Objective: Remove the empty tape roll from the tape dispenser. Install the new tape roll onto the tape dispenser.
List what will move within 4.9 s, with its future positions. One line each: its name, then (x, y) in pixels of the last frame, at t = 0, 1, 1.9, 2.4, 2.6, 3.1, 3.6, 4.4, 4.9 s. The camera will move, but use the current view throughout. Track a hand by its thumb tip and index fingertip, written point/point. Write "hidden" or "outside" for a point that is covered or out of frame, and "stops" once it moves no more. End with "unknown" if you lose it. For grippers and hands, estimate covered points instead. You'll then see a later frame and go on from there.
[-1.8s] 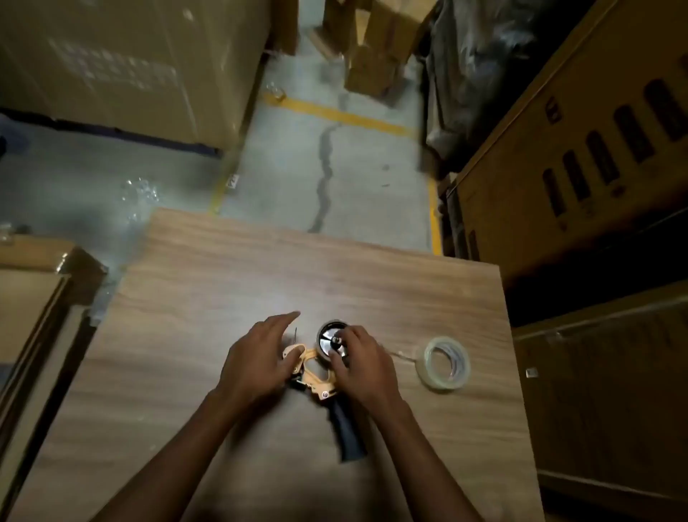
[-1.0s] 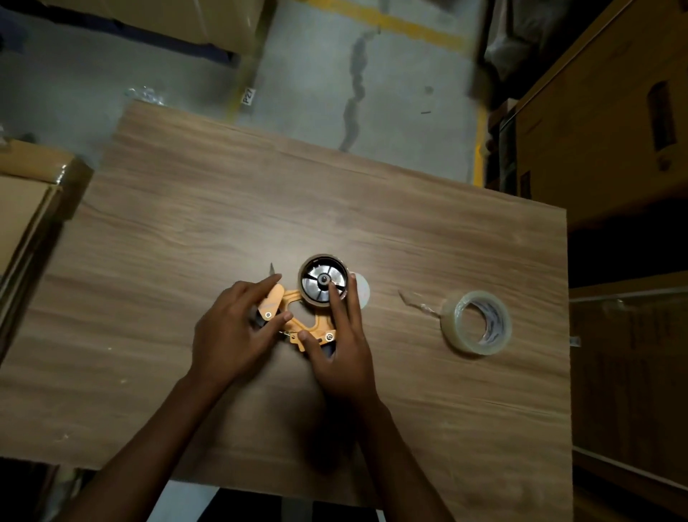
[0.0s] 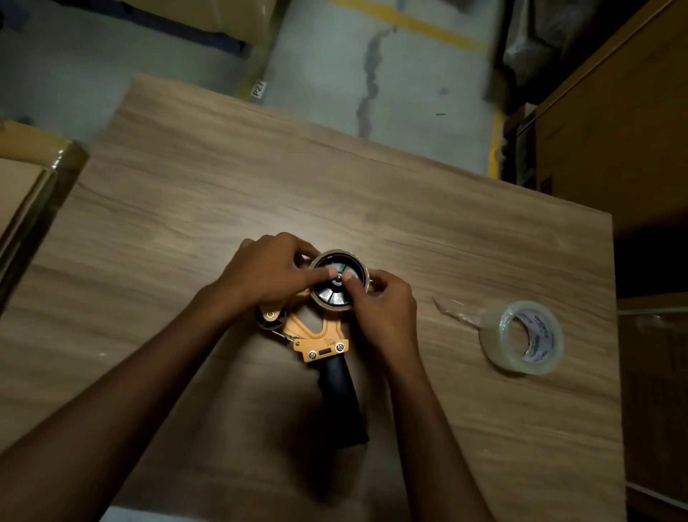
empty cardboard tape core: (339, 280) (335, 279) (357, 262) (422, 227) (424, 224) (429, 228) stops
clear packing tape roll: (521, 337) (521, 337) (521, 337) (521, 337) (521, 337) (521, 337) (502, 329) (356, 266) (336, 272)
left hand: (342, 267)/(324, 258) (317, 281)/(329, 254) (314, 262)/(327, 247) (317, 269)/(327, 249) (318, 269)/(327, 249) (318, 271)/(327, 248) (316, 270)/(321, 252) (307, 251)/(320, 248) (314, 259)/(321, 240)
right hand: (347, 270)/(351, 276) (350, 265)/(356, 255) (364, 268)/(363, 249) (457, 225)/(453, 220) (418, 211)/(441, 193) (443, 272)/(476, 225) (472, 356)/(512, 287) (347, 320)/(338, 222) (369, 242)/(356, 237)

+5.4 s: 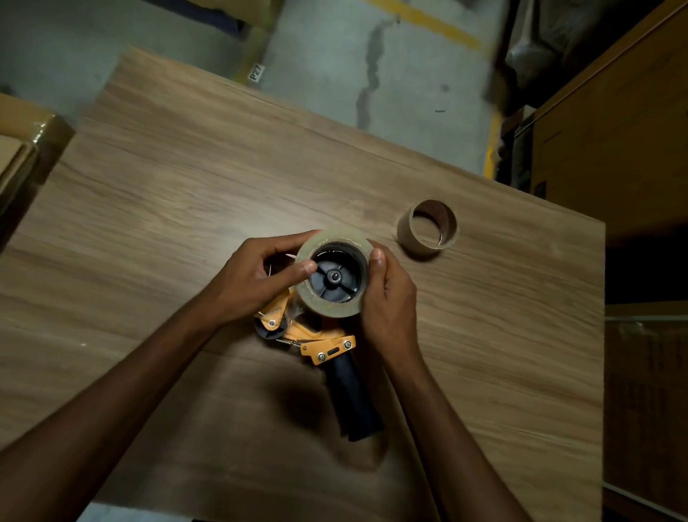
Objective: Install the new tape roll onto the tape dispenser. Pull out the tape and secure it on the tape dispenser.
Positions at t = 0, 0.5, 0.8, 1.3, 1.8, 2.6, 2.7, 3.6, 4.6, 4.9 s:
orange and black tape dispenser: (324, 335) (327, 329) (326, 336) (326, 339) (327, 339) (321, 345) (320, 344) (313, 348) (322, 348) (321, 348)
clear packing tape roll: (335, 272) (332, 268) (333, 273) (332, 280) (336, 295) (337, 305) (336, 304) (334, 314) (345, 314) (346, 314)
left hand: (310, 265)/(321, 232) (304, 256)/(320, 229) (309, 263)/(319, 225) (320, 302)/(324, 231) (323, 300)/(318, 232) (296, 351)/(255, 277) (295, 349)/(247, 286) (262, 348)/(259, 340) (181, 359)/(190, 321) (285, 400)/(272, 288)
right hand: (380, 251)/(355, 244) (373, 240)/(348, 243) (369, 250)/(352, 235) (333, 296)/(341, 236) (332, 293)/(340, 242) (337, 307)/(367, 263) (339, 308)/(368, 265) (296, 398)/(300, 396) (301, 384)/(319, 399) (301, 384)/(313, 394)

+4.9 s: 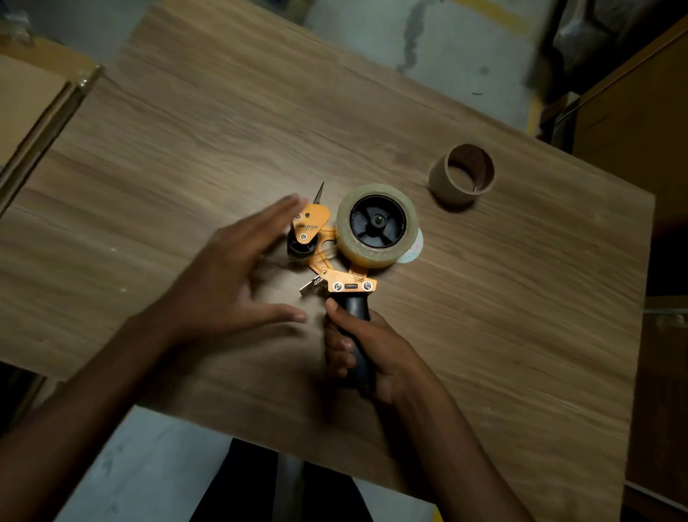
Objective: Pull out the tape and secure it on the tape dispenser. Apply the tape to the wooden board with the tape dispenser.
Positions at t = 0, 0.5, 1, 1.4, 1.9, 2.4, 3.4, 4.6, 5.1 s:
orange and black tape dispenser: (344, 274) (346, 272) (343, 270) (358, 306) (383, 326) (396, 375) (434, 456) outside outside
clear packing tape roll: (376, 225) (378, 224) (382, 225) (388, 242) (407, 262) (414, 310) (458, 394) outside outside
left hand: (305, 314)/(300, 204) (316, 266)/(314, 191) (284, 272)/(286, 245) (277, 258)/(273, 263) (270, 330)/(302, 298) (305, 372)/(315, 308) (348, 471)/(377, 383) outside/(465, 498) outside/(459, 491)
right hand: (322, 304)/(332, 320) (324, 301)/(334, 319) (321, 304)/(315, 315) (348, 347)/(361, 356) (371, 367)/(374, 379) (381, 412)/(389, 418) (402, 514)/(395, 473) outside outside

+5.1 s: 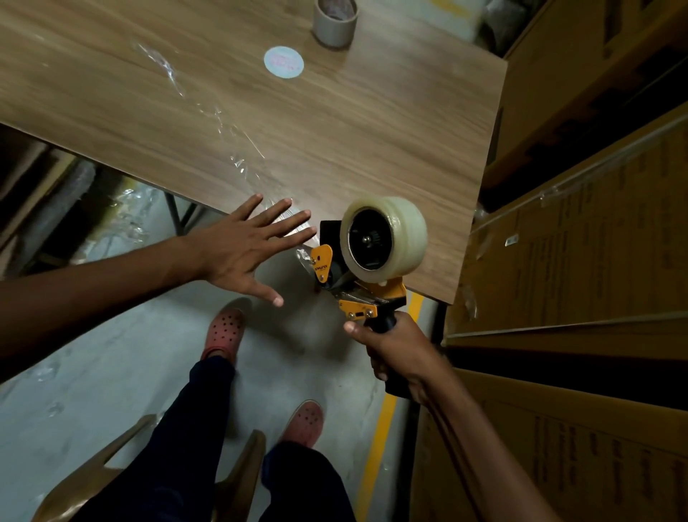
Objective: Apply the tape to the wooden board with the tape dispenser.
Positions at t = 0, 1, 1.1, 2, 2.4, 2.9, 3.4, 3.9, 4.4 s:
orange and black tape dispenser: (363, 291) (354, 304) (350, 305) (342, 302) (343, 303) (340, 305) (360, 361) (349, 326) (380, 187)
clear packing tape roll: (384, 238) (370, 248) (367, 249) (367, 252) (354, 249) (361, 253) (381, 311) (385, 284) (423, 156)
left hand: (284, 302)/(311, 224) (280, 304)/(312, 222) (280, 304)/(312, 222) (276, 311)/(312, 221) (275, 310)/(312, 223) (275, 311)/(312, 222) (274, 310)/(311, 222) (277, 304)/(301, 213) (289, 228)/(300, 148)
right hand: (346, 325)/(356, 333) (339, 334)/(353, 340) (334, 335)/(354, 345) (319, 330)/(330, 341) (326, 333)/(338, 335) (318, 332)/(326, 342) (341, 390)/(361, 402) (326, 344)/(341, 374) (383, 197)/(356, 226)

